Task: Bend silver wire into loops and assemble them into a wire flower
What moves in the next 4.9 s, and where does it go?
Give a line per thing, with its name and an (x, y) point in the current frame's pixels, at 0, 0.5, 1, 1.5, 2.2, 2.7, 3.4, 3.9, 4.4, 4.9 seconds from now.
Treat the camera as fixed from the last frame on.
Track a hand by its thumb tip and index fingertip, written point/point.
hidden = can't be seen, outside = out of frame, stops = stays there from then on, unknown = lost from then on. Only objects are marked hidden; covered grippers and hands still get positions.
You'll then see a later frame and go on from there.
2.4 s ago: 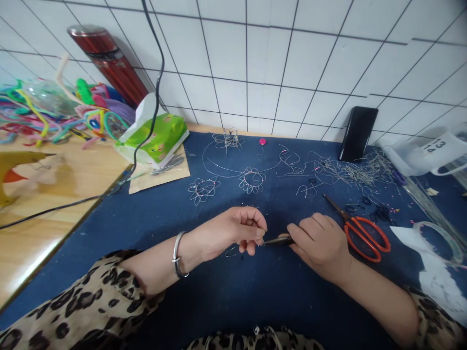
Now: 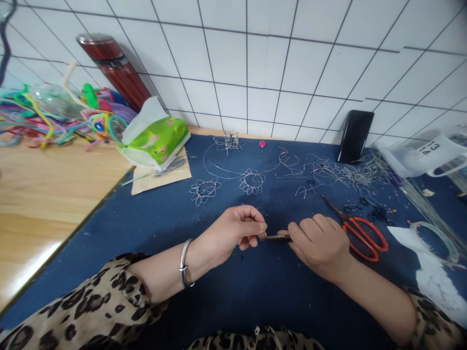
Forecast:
short bent silver wire piece: (263, 235) (263, 236) (262, 234) (272, 238) hidden hidden hidden hidden hidden hidden
short bent silver wire piece: hidden hidden hidden hidden hidden (227, 239) (240, 228) (245, 244) (240, 242) (233, 234)
left hand: (266, 227)/(263, 225) (266, 227)/(264, 226) (266, 225)/(265, 222) (266, 236)/(273, 233) (232, 222)/(240, 222) (220, 233)/(222, 241) (240, 226)/(243, 227) (248, 238)/(251, 243) (234, 237)/(249, 243) (227, 228)/(242, 230)
right hand: (289, 234)/(293, 228) (288, 234)/(291, 228) (290, 235)/(294, 238) (284, 242)/(293, 245) (281, 240)/(290, 239) (280, 239)/(290, 238) (281, 240)/(289, 240) (283, 241)/(288, 240) (281, 241)/(285, 239) (277, 238)/(283, 234)

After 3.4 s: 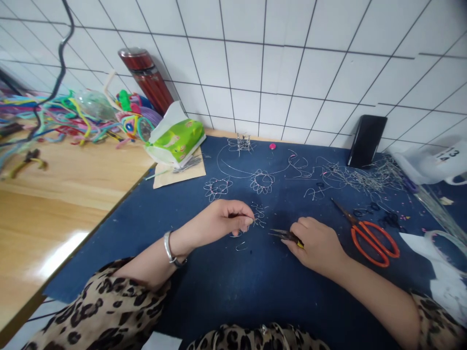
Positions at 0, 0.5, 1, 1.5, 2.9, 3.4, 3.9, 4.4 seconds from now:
short bent silver wire piece: (252, 223) (256, 239) (250, 236) (245, 229) stops
left hand: (252, 221)/(254, 223) (259, 233)/(261, 238) (246, 231)/(259, 238) (239, 222)/(253, 225) (239, 204)/(247, 200) (239, 202)/(247, 199) (240, 204)/(249, 200) (244, 208)/(249, 204)
right hand: (289, 238)/(297, 239) (291, 239)/(296, 239) (290, 240)/(293, 238) (286, 237)/(291, 233) stops

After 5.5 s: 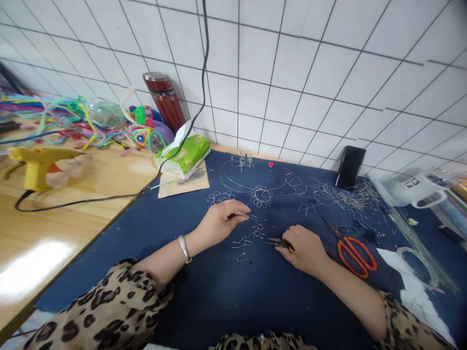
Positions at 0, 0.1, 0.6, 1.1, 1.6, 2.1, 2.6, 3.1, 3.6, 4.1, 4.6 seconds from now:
needle-nose pliers with yellow-black handles: (282, 243) (282, 242) (282, 242) (282, 242) (281, 242) (280, 241) (282, 248) (278, 255) (280, 255) (282, 251) (286, 246)
short silver wire loop: hidden hidden hidden hidden hidden hidden (259, 239) (263, 259) (265, 259) (271, 250) (261, 253)
left hand: (245, 217)/(250, 213) (245, 216)/(250, 212) (248, 218)/(253, 216) (248, 218)/(253, 216) (246, 218)/(250, 214) (249, 223)/(252, 219) (257, 235)/(262, 231) (266, 255)/(269, 241) (271, 254)/(271, 244) (274, 258)/(272, 246) (262, 248)/(265, 249)
right hand: (280, 246)/(287, 244) (280, 246)/(287, 244) (280, 248)/(287, 244) (280, 248)/(287, 244) (279, 246)/(286, 244) (279, 246)/(286, 243) (283, 248)/(285, 245) (283, 252)/(284, 249) (285, 255)/(287, 251) (286, 250)/(288, 247) (288, 246)/(291, 248)

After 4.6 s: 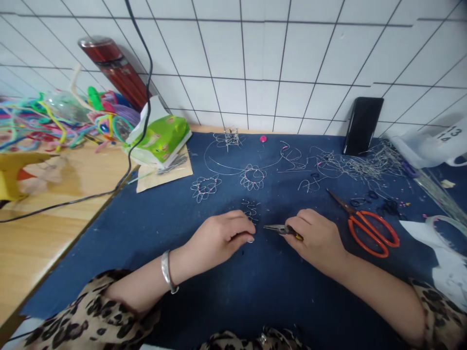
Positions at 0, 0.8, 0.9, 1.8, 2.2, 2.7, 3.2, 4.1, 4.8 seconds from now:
needle-nose pliers with yellow-black handles: (284, 229) (282, 233) (283, 234) (277, 237) stops
left hand: (251, 235)/(256, 236) (243, 238)/(255, 243) (239, 239)/(256, 244) (254, 229)/(251, 230) (255, 231)/(252, 233) (256, 232)/(252, 232) (255, 232)/(251, 231) (255, 235)/(256, 227) (257, 236)/(260, 238)
right hand: (286, 230)/(291, 231) (286, 233)/(289, 234) (285, 233)/(289, 235) (287, 235)/(287, 228) (287, 234)/(287, 229) (286, 233)/(286, 228) (285, 236)/(286, 230) (285, 238)/(292, 243) (281, 242)/(289, 244)

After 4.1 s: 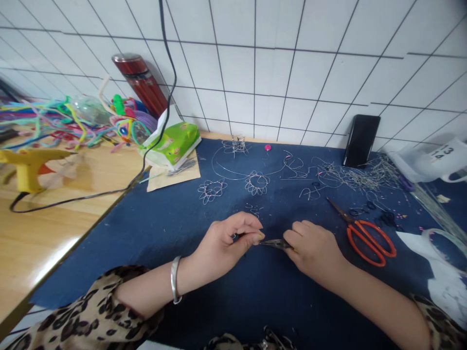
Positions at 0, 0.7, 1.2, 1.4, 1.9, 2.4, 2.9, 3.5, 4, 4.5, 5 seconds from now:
left hand: (259, 236)/(260, 229) (261, 237)/(264, 239) (261, 230)/(259, 227) stops
right hand: (286, 242)/(293, 247) (282, 246)/(290, 248) (289, 239)/(287, 234) (289, 238)/(286, 231) (286, 240)/(282, 232) (285, 239)/(283, 233) (284, 240)/(282, 233) (285, 240)/(283, 233) (283, 242)/(286, 239) (286, 241)/(283, 232) (287, 240)/(283, 232)

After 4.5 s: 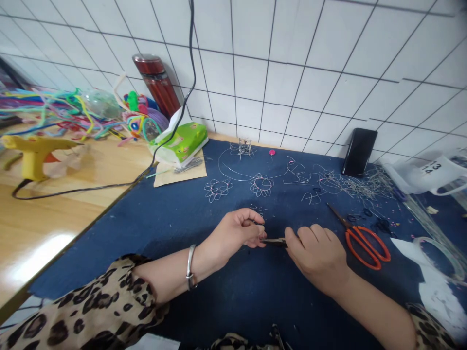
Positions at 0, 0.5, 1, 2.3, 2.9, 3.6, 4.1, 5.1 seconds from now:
left hand: (265, 229)/(263, 223) (266, 229)/(264, 223) (267, 229)/(264, 224) (269, 236)/(272, 229) (266, 231)/(268, 231) (268, 230)/(267, 230) (246, 215)/(249, 218) (239, 231)/(237, 233)
right hand: (291, 241)/(288, 232) (292, 239)/(288, 232) (291, 240)/(288, 234) (279, 252)/(289, 256) (283, 253)/(294, 257) (284, 244)/(293, 247) (287, 246)/(291, 245) (289, 246)/(290, 243)

